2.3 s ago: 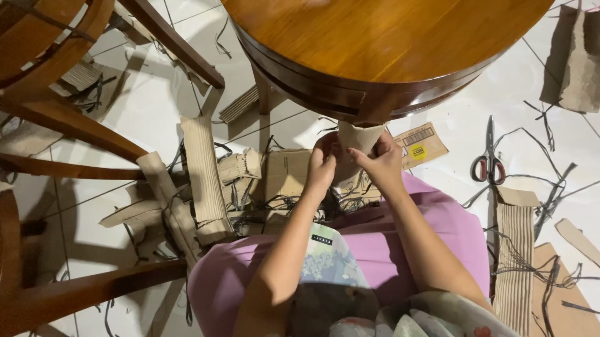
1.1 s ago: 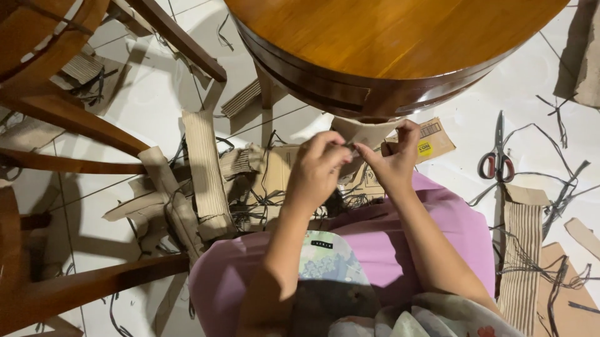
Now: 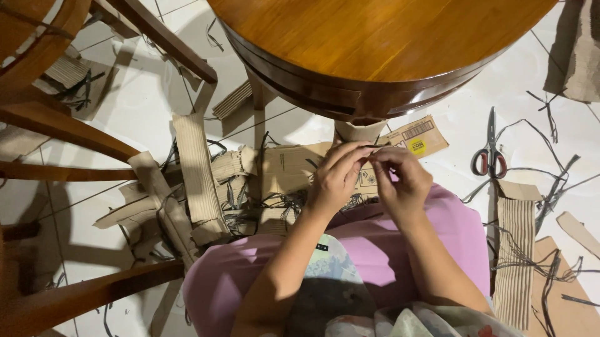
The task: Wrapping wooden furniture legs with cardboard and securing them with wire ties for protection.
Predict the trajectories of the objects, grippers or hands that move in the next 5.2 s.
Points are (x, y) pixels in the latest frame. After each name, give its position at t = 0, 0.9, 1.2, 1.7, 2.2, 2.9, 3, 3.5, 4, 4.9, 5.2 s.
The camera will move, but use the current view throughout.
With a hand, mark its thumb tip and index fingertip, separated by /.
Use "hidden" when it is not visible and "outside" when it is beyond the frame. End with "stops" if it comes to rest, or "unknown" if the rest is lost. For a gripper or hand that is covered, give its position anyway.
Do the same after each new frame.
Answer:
black tie strand: (374, 147) (366, 151) (362, 151) (358, 147) (364, 154) (362, 150) (361, 151) (347, 151) (361, 144) (360, 146) (366, 148)
left hand: (359, 156)/(371, 148) (361, 152)/(360, 150) (358, 145)/(352, 141) (359, 151)/(351, 139) (360, 162)/(359, 146) (353, 154)/(356, 156) (356, 153)/(354, 153) (337, 150)/(336, 151) (334, 146)/(337, 148) (340, 148)/(343, 154) (359, 155)/(359, 163)
right hand: (373, 155)/(375, 158) (375, 151)/(366, 156) (369, 152)/(360, 157) (367, 145)/(357, 148) (369, 150)/(363, 155) (368, 151)/(365, 151) (367, 152)/(364, 150) (368, 153)/(362, 154) (379, 135)/(375, 139) (376, 131)/(381, 131) (376, 133)/(381, 132)

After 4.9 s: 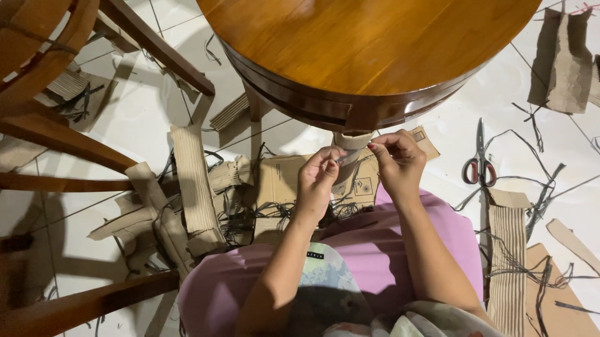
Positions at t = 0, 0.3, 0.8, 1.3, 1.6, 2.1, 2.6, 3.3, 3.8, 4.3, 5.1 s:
black tie strand: (354, 155) (360, 157) (370, 155) (371, 156) (361, 162) (358, 156) stops
left hand: (336, 157)/(338, 163) (354, 163)/(354, 171) (371, 163)/(366, 158) (361, 156)/(372, 156) (356, 157)/(359, 155) (351, 152)/(356, 150) (349, 147)/(353, 147) (356, 160)/(355, 143) (349, 162)/(347, 157) (352, 154)/(353, 153) (351, 157)/(355, 156)
right hand: (369, 141)/(374, 141) (369, 143)/(374, 142) (366, 158)/(371, 158) (366, 170)/(368, 168) (360, 168)/(362, 159) (366, 156)/(361, 161) (366, 154)/(359, 158) (367, 151)/(356, 155) (367, 148)/(362, 150) (363, 151)/(359, 153) (358, 159)/(358, 162)

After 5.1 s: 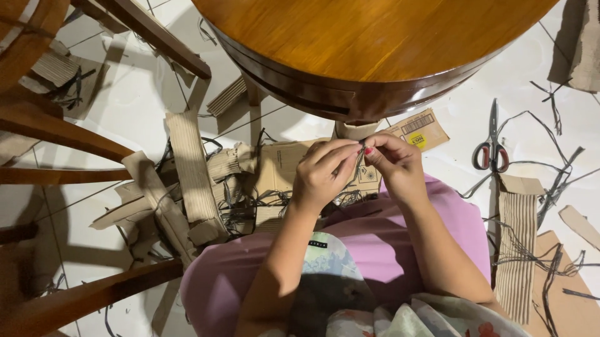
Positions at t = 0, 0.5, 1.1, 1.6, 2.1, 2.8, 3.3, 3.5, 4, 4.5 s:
black tie strand: hidden hidden hidden (318, 188) (310, 190) (356, 172) (362, 176) (364, 175) (385, 144) (369, 135)
bundle of black ties: hidden hidden (317, 202) (302, 206) (303, 209) (324, 203) (329, 205) (330, 204) (328, 203) (332, 210)
left hand: (355, 148)/(359, 148) (355, 149)/(353, 150) (301, 201)/(293, 183) (282, 213)/(287, 202) (298, 197)/(306, 196) (314, 182)/(318, 192) (312, 180)/(318, 187) (309, 176)/(317, 182) (315, 182)/(317, 182) (320, 161)/(319, 134)
right hand: (363, 149)/(363, 152) (360, 148)/(362, 144) (358, 200)/(359, 191) (324, 192)/(325, 190) (315, 192)/(311, 190) (390, 170)/(387, 170) (392, 168)/(389, 173) (384, 169)/(378, 175) (407, 154)/(410, 149) (369, 142)/(369, 148)

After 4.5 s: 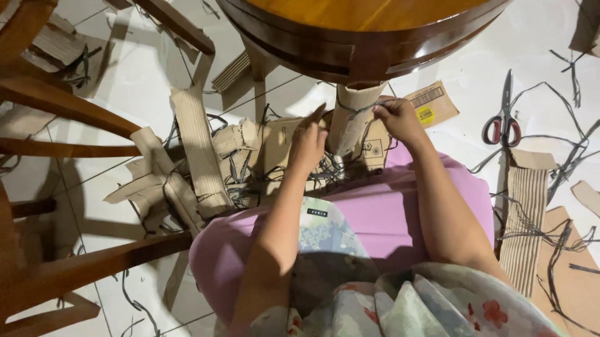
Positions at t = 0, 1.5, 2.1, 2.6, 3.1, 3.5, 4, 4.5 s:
black tie strand: (373, 107) (348, 144) (343, 138) (343, 142) (335, 133) (334, 140) (339, 142) (339, 145)
left hand: (323, 132)/(322, 105) (339, 141)/(346, 147) (338, 146)/(342, 147) (337, 142)/(341, 145) (336, 134)/(330, 129) (331, 148)/(330, 135) (334, 137)/(332, 141) (325, 140)/(326, 141)
right hand: (373, 113)/(373, 120) (344, 159)/(340, 157) (347, 143)/(344, 133) (343, 143)/(341, 143) (346, 143)/(338, 145) (344, 146)/(338, 144) (345, 148)/(343, 146) (347, 146)/(346, 145)

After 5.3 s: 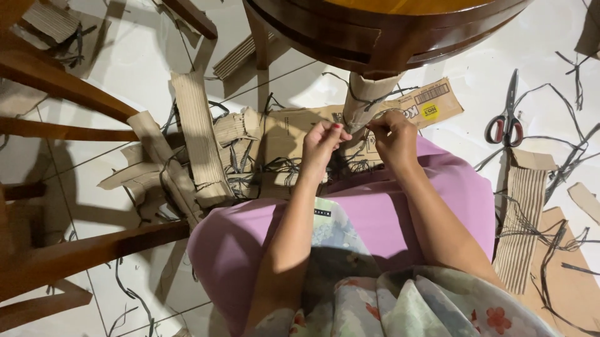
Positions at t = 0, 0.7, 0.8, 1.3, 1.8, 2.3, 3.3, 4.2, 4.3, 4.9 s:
left hand: (340, 122)/(341, 128) (346, 133)/(343, 130) (345, 132)/(345, 129) (357, 132)/(358, 128) (348, 135)/(354, 130) (352, 129)/(350, 126) (346, 128)/(343, 129) (352, 134)/(340, 122) (351, 134)/(338, 121) (348, 134)/(333, 121)
right hand: (369, 122)/(372, 125) (367, 125)/(372, 125) (367, 125)/(373, 125) (367, 138)/(370, 137) (359, 133)/(360, 130) (361, 131)/(357, 132) (358, 133)/(358, 132) (357, 130)/(353, 136) (356, 129)/(353, 135) (351, 131)/(354, 128)

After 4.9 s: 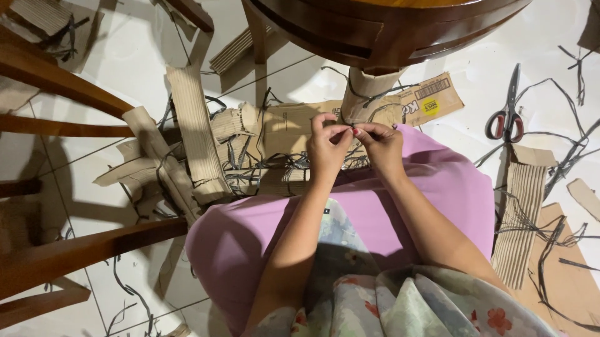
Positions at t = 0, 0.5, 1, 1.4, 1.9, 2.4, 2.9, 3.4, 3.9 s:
black tie strand: hidden hidden hidden hidden (320, 161) (314, 151) (327, 138) (372, 135) (412, 77)
bundle of black ties: (352, 161) (352, 161) (352, 161) (352, 161) (289, 164) (304, 164) (317, 160) (334, 158) (330, 156)
left hand: (349, 131)/(333, 117) (346, 131)/(332, 124) (327, 132)/(317, 118) (283, 163)/(286, 151) (289, 151)/(296, 141) (304, 152)/(312, 141) (310, 138)/(319, 139) (326, 158)/(332, 160) (320, 183)/(304, 178)
right hand: (352, 127)/(355, 124) (351, 130)/(354, 127) (356, 153)/(360, 151) (334, 166)/(332, 164) (319, 173)/(322, 165) (315, 153)/(314, 154) (339, 141)/(338, 147) (403, 126)/(402, 123) (438, 85)/(434, 87)

